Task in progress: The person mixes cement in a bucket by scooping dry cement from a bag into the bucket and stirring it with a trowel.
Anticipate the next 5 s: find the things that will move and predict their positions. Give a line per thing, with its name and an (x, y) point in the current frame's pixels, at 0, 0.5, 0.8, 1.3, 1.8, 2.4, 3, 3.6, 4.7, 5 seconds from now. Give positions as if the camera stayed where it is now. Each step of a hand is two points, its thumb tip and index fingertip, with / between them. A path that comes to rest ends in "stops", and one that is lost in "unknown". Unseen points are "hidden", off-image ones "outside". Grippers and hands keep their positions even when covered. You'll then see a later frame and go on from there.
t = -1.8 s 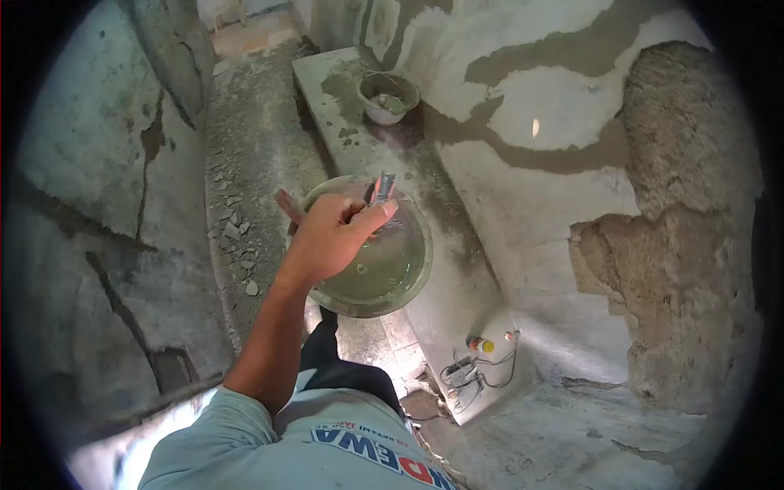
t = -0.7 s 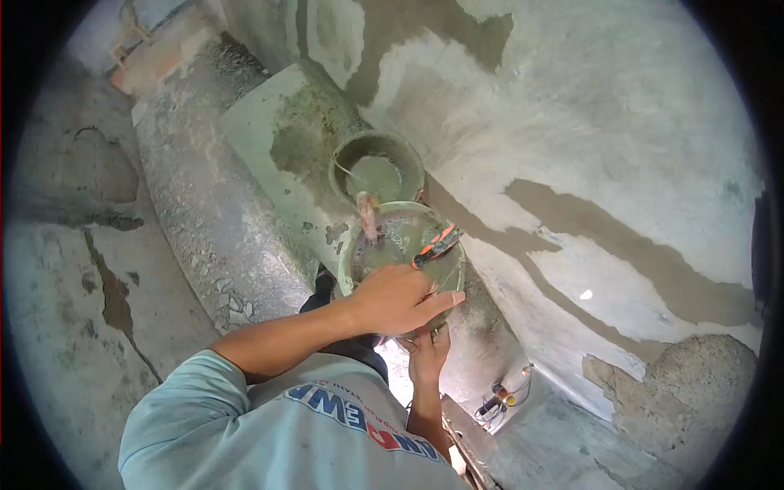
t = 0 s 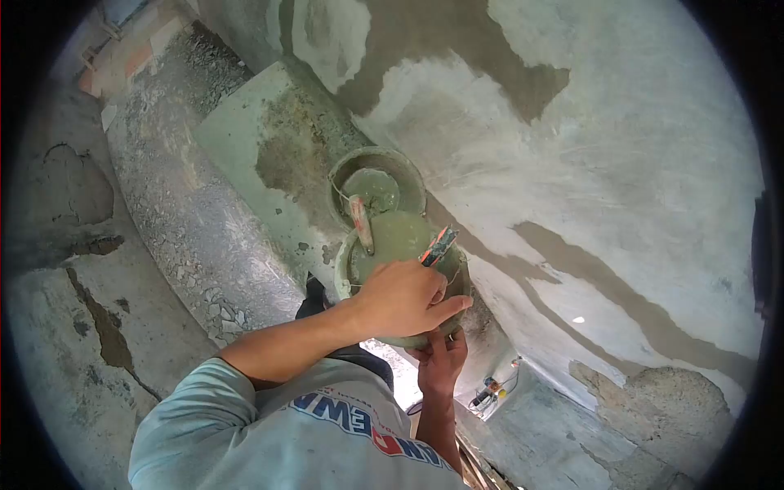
grey bucket of water: (399, 260) (398, 252) (392, 248) (399, 252) (416, 258) (413, 246) (426, 264) (435, 317) (430, 307) (430, 307)
trowel with orange and black handle: (439, 247) (440, 235) (438, 225) (446, 226) (463, 236) (455, 220) (466, 240) hidden (448, 298) (448, 298)
trowel with yellowish wooden handle: (378, 225) (378, 225) (378, 225) (378, 225) (378, 225) (378, 225) (378, 225) (378, 225) (378, 225) (396, 214)
left hand: (465, 303)/(420, 308) (463, 299)/(421, 298) (465, 293)/(434, 285) (472, 295)/(439, 288) (492, 309)/(455, 302) (487, 285)/(451, 284) (499, 321)/(464, 313) (469, 326)/(450, 322) (396, 200)/(378, 201) (386, 184)/(373, 191)
right hand: (435, 326)/(436, 318) (444, 317)/(445, 306) (448, 312)/(446, 300) (452, 313)/(452, 302) (466, 326)/(462, 314) (474, 303)/(471, 296) (479, 327)/(473, 320) (440, 364)/(437, 357) (379, 283)/(393, 271) (385, 228)/(417, 221)

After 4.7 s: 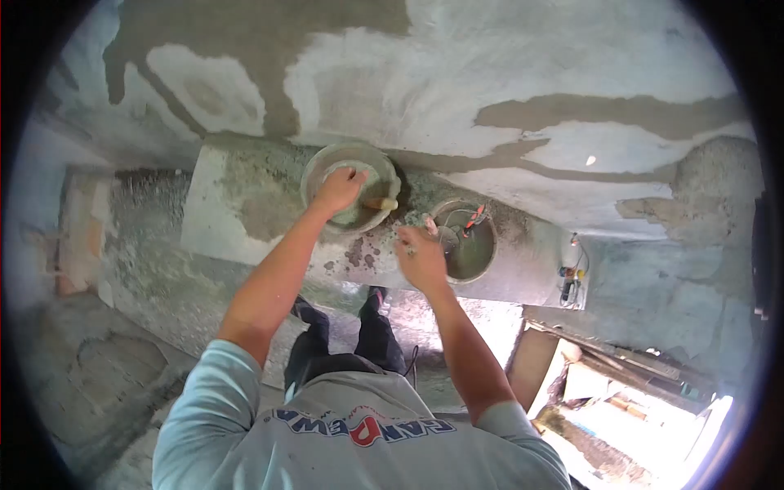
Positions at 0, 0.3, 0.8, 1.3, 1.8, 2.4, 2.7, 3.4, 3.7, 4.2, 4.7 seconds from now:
grey mixing bucket with wire handle: (350, 189) (346, 185) (347, 186) (348, 187) (350, 186) (335, 199) (257, 249) (119, 391) (95, 382) (65, 343) (46, 303)
trowel with orange and black handle: (473, 220) (473, 220) (473, 220) (473, 220) (468, 236) (499, 233) (477, 263) (277, 220) (156, 181) (54, 209) (71, 183)
trowel with yellowish wooden handle: (379, 203) (377, 185) (415, 201) (473, 249) (479, 259) (479, 259) hidden hidden hidden hidden hidden
left hand: (364, 171)/(353, 183) (348, 165)/(343, 179) (341, 161)/(339, 173) (348, 171)/(343, 183) (351, 174)/(344, 187) (318, 177)/(316, 193) (213, 259)/(221, 270) (96, 397)/(105, 398) (79, 405)/(85, 399) (54, 363)/(58, 358) (40, 323)/(41, 317)
right hand: (399, 244)/(404, 227) (376, 200)/(398, 178) (436, 224)/(447, 213) (493, 258)/(497, 250) (474, 240)/(478, 228) (522, 245)/(524, 254) (475, 266)/(465, 269) (263, 240)/(276, 244) (146, 200)/(155, 199) (54, 212)/(57, 209) (68, 191)/(69, 191)

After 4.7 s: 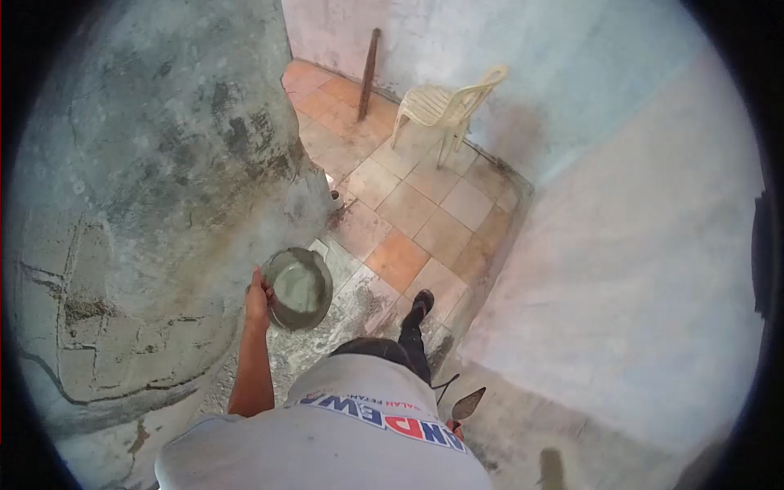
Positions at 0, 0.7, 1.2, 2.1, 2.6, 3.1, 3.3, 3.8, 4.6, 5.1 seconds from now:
grey mixing bucket with wire handle: (298, 289) (358, 136) (325, 93) (270, 132) (292, 158) (290, 164) stops
trowel with orange and black handle: (466, 408) (498, 118) (414, 43) (241, 64) (208, 106) (218, 159) (233, 173) (255, 192) (257, 170) (266, 186)
left hand: (254, 268)/(264, 286) (337, 103)/(347, 116) (311, 69)/(321, 75) (259, 112)/(269, 112) (276, 146)/(284, 145) (277, 155)/(285, 155) (275, 153)/(280, 152) (263, 186)/(267, 181) (271, 170)/(272, 165) (234, 161)/(238, 159)
right hand: (449, 418)/(445, 423) (497, 135)/(497, 142) (420, 53)/(422, 57) (250, 53)/(258, 55) (210, 94)/(213, 91) (206, 153)/(205, 154) (220, 173)/(220, 177) (245, 198)/(245, 203) (247, 175)/(248, 179) (262, 194)/(261, 198)

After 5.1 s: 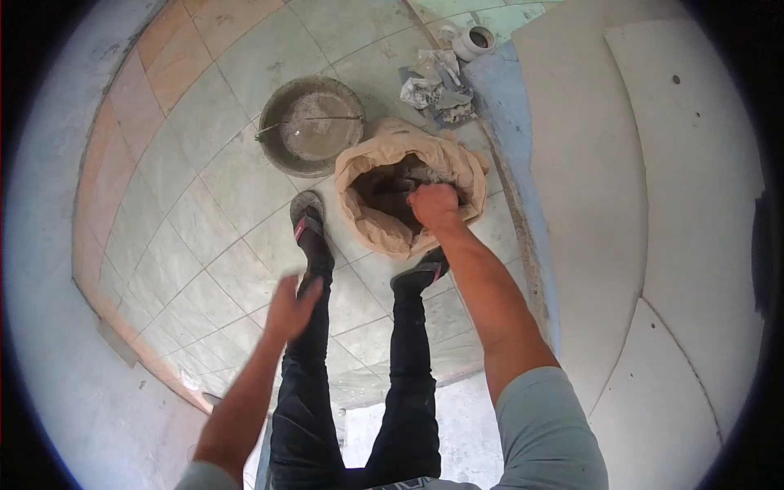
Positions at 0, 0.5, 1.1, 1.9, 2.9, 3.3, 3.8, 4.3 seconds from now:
trowel with orange and black handle: (398, 187) (421, 196) (449, 447) (460, 487) hidden hidden (413, 218) (416, 213)
left hand: (317, 286)/(303, 271) outside outside outside (386, 261)/(387, 272) (381, 260)/(382, 272) (377, 258)/(379, 264) (330, 349)/(317, 335)
right hand: (417, 201)/(420, 205) (436, 224)/(443, 220) (482, 466)/(492, 433) outside (412, 201)/(417, 202) (414, 195)/(418, 195) (405, 210)/(410, 203) (441, 219)/(460, 214)

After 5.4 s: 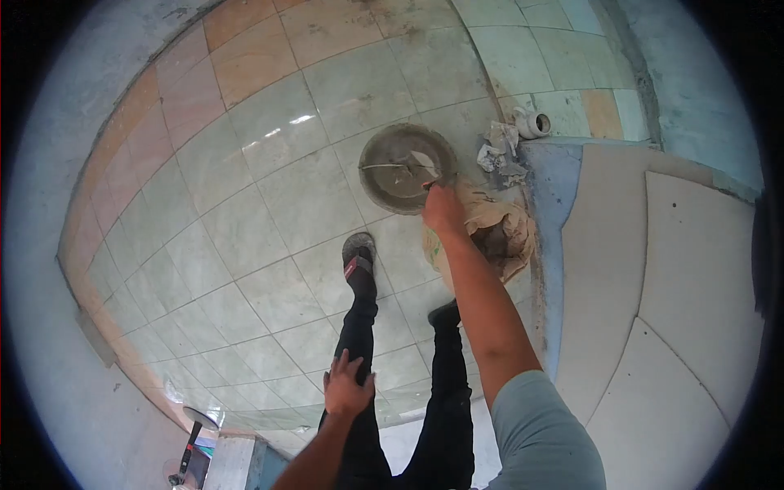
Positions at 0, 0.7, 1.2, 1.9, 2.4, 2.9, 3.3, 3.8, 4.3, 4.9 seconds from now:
trowel with orange and black handle: (424, 169) (516, 255) (474, 236) (481, 258) (479, 235) (489, 237) (503, 250) (494, 251) (480, 241) (487, 245)
left hand: (370, 372)/(360, 358) (406, 151)/(397, 151) (420, 402)/(407, 379) (412, 394)/(404, 383) stops
right hand: (429, 204)/(434, 196) (532, 285)/(534, 278) (474, 253)/(476, 255) (493, 259)/(490, 260) (481, 248)/(480, 248) (504, 248)/(502, 246) (510, 258)/(510, 258) (505, 258)/(504, 258) (483, 247)/(484, 241) (493, 254)/(493, 252)

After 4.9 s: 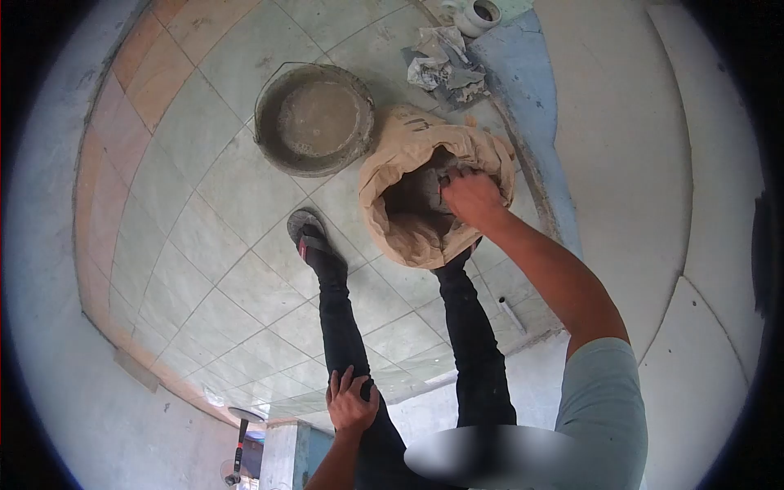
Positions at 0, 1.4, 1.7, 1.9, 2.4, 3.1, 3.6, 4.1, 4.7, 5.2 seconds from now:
trowel with orange and black handle: (441, 186) (460, 196) (447, 197) (458, 186) (436, 177) (447, 193) (456, 204) (440, 206) (469, 191) (435, 184)
right hand: (451, 198)/(453, 194) (462, 190)/(469, 206) (441, 195)/(448, 207) (476, 192)/(482, 201) (435, 191)/(440, 187) (430, 187)/(435, 189) (436, 204)/(449, 216) (446, 200)/(467, 204) (471, 180)/(475, 197) (437, 203)/(442, 199)

